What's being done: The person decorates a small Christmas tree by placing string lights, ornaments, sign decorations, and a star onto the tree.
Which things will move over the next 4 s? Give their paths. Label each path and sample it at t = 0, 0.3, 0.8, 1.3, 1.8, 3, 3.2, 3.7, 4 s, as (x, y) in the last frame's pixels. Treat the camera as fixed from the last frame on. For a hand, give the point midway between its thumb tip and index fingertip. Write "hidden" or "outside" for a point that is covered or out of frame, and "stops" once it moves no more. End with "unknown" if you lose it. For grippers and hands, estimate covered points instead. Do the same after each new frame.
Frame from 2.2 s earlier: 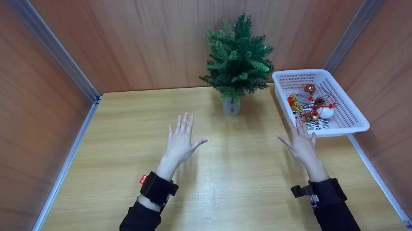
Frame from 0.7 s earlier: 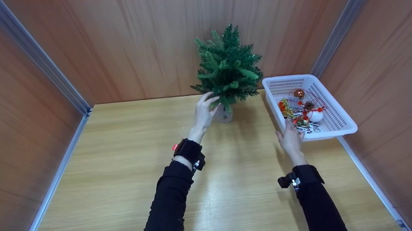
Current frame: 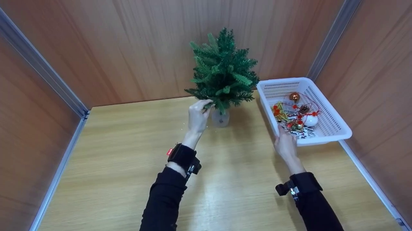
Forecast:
small green Christmas tree: (223, 75) (223, 76) (224, 73) (230, 75) (239, 76) (248, 81) stops
red string lights with battery box: (300, 116) (300, 115) (297, 111) (299, 109) (302, 107) (302, 107) (301, 107) (301, 105) (295, 106)
left hand: (211, 102) (214, 104) (217, 104) (225, 106) (235, 108) (243, 117) (243, 118) stops
right hand: (275, 131) (275, 131) (273, 130) (273, 130) (272, 131) (272, 132) (272, 132) (279, 121) (287, 100)

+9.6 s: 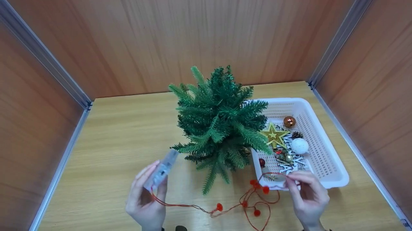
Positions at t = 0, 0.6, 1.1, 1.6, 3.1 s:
red string lights with battery box: (232, 207) (226, 200) (226, 184) (224, 197) (210, 230)
left hand: (158, 172) (101, 163) (66, 164) (62, 168) (110, 163)
right hand: (287, 177) (337, 184) unknown

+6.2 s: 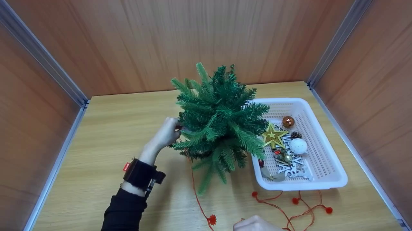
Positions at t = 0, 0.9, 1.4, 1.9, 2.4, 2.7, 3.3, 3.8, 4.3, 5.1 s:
red string lights with battery box: (212, 220) (213, 219) (212, 205) (230, 204) (242, 197) (253, 191) (258, 193) (255, 198) (246, 211) (244, 196)
left hand: (181, 131) (186, 134) (184, 132) (164, 151) (198, 179) (207, 195) (254, 210) (234, 217) (235, 208) (208, 220)
right hand: outside (222, 230) (223, 225) (236, 209) (249, 203) (256, 196) (258, 184) (265, 175) (248, 189) (278, 182)

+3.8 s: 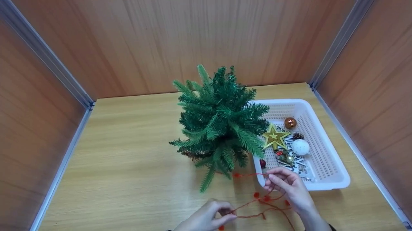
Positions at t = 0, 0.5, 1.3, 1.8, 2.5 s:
red string lights with battery box: (256, 198) (246, 210) (245, 196) (227, 187) hidden
left hand: (235, 217) (235, 207) (209, 219) (144, 206) unknown
right hand: (266, 175) (249, 188) (279, 182) (304, 167) unknown

